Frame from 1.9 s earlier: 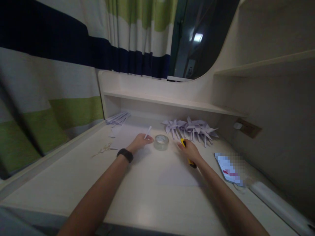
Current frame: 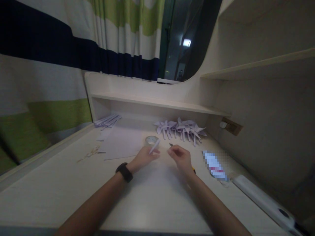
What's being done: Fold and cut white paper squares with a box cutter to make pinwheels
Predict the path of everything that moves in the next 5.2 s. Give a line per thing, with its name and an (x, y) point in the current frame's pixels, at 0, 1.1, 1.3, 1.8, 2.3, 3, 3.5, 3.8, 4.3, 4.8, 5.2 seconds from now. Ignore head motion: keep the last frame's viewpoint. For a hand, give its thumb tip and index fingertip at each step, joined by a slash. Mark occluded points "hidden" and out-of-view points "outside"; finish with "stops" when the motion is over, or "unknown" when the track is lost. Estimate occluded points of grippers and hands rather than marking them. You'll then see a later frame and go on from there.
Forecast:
small rolled white paper tube: (155, 146) (160, 153) (161, 154) (162, 154) (161, 157) (161, 160) (161, 160) (160, 159) stops
left hand: (160, 156)/(159, 154) (158, 153)/(158, 159) (158, 153)/(159, 158) (159, 155)/(160, 157) (159, 158)/(160, 162) (160, 160)/(160, 164) (160, 159)/(160, 165) (159, 158)/(159, 163) (160, 157)/(159, 162) (159, 158)/(158, 160) (159, 158)/(160, 157)
right hand: (168, 151)/(169, 152) (167, 152)/(172, 146) (168, 152)/(172, 146) (167, 152)/(171, 147) (164, 157)/(165, 159) (163, 159)/(163, 161) (163, 161)/(162, 161) (163, 160)/(162, 159) (164, 159)/(161, 160) (162, 160)/(159, 161) (164, 160)/(161, 159)

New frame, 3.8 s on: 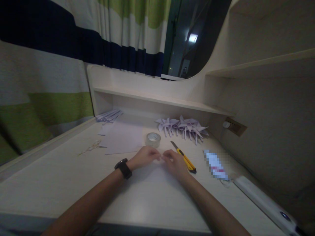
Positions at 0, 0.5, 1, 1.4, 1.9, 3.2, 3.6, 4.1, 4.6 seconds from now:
left hand: (160, 155)/(160, 160) (161, 154)/(160, 159) (161, 155)/(159, 157) (160, 155)/(161, 154) (158, 153)/(160, 152) (165, 156)/(168, 154) (164, 155)/(167, 154) (161, 155)/(162, 158) (159, 163)/(158, 165)
right hand: (164, 157)/(163, 156) (165, 157)/(162, 158) (163, 157)/(160, 158) (165, 157)/(162, 156) (167, 154)/(166, 151) (166, 155)/(165, 155) (166, 155)/(166, 155) (166, 156)/(164, 157) (163, 165)/(166, 166)

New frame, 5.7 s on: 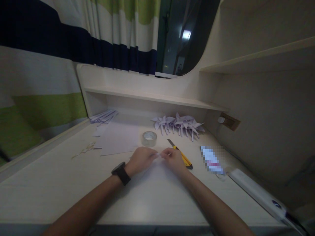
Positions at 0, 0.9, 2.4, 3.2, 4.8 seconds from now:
small rolled white paper tube: (159, 155) (158, 162) (157, 160) (155, 163) (148, 150)
left hand: (158, 155)/(156, 159) (152, 164)/(151, 167) (148, 161)/(148, 165) (152, 162)/(153, 165) (150, 151)/(146, 154)
right hand: (162, 154)/(162, 156) (161, 165)/(160, 169) (166, 164)/(164, 167) (159, 163)/(157, 166) unknown

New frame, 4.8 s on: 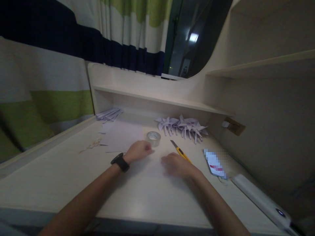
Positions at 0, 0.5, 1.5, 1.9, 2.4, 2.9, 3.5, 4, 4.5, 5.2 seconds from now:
yellow box cutter: (183, 155) (183, 155) (183, 155) (183, 155) (188, 155) (199, 174) stops
small rolled white paper tube: (152, 149) (151, 147) (164, 162) (159, 165) (159, 168) (162, 169) stops
left hand: (154, 151)/(149, 153) (151, 148)/(148, 150) (161, 163)/(162, 162) (159, 167)/(157, 169) (157, 169)/(158, 174) (158, 170)/(160, 173) (158, 170)/(161, 173) (157, 170)/(160, 174) (157, 170)/(157, 171) (160, 168)/(157, 170)

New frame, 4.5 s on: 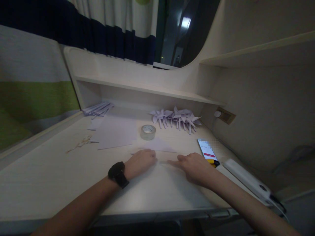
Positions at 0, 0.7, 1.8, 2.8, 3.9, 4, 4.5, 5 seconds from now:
small rolled white paper tube: (159, 161) (161, 161) (161, 161) (161, 161) (162, 149) (162, 149) (161, 150) (161, 153)
left hand: (155, 162)/(154, 163) (157, 160)/(154, 162) (155, 161)/(155, 164) (155, 161)/(155, 164) (160, 148)/(159, 151) (160, 148)/(159, 151) (159, 149)/(158, 151) (157, 152)/(158, 155)
right hand: (186, 167)/(169, 161) (187, 167)/(170, 161) (187, 167)/(169, 161) (187, 166)/(169, 161) (184, 164)/(177, 156) stops

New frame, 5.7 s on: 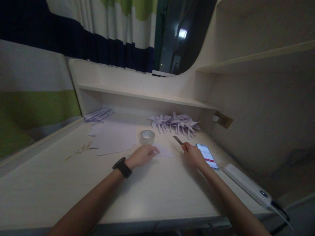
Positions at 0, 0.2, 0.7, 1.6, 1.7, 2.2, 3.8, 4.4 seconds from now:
yellow box cutter: (189, 151) (185, 151) (176, 178) (173, 180) (173, 179) (172, 180) (175, 148) (179, 150)
small rolled white paper tube: (156, 153) (155, 152) (156, 148) (157, 147) (157, 147) (156, 149) (146, 147) (147, 147)
left hand: (155, 153)/(159, 154) (155, 154)/(158, 154) (155, 147)/(156, 150) (156, 146)/(157, 149) (156, 147)/(157, 149) (154, 148)/(155, 151) (145, 152)/(144, 155) (147, 147)/(146, 150)
right hand: (184, 146)/(184, 148) (181, 143)/(180, 145) (164, 157)/(162, 161) (161, 157)/(160, 161) (161, 157)/(160, 161) (162, 158)/(159, 162) (171, 143)/(172, 144) (165, 153)/(166, 145)

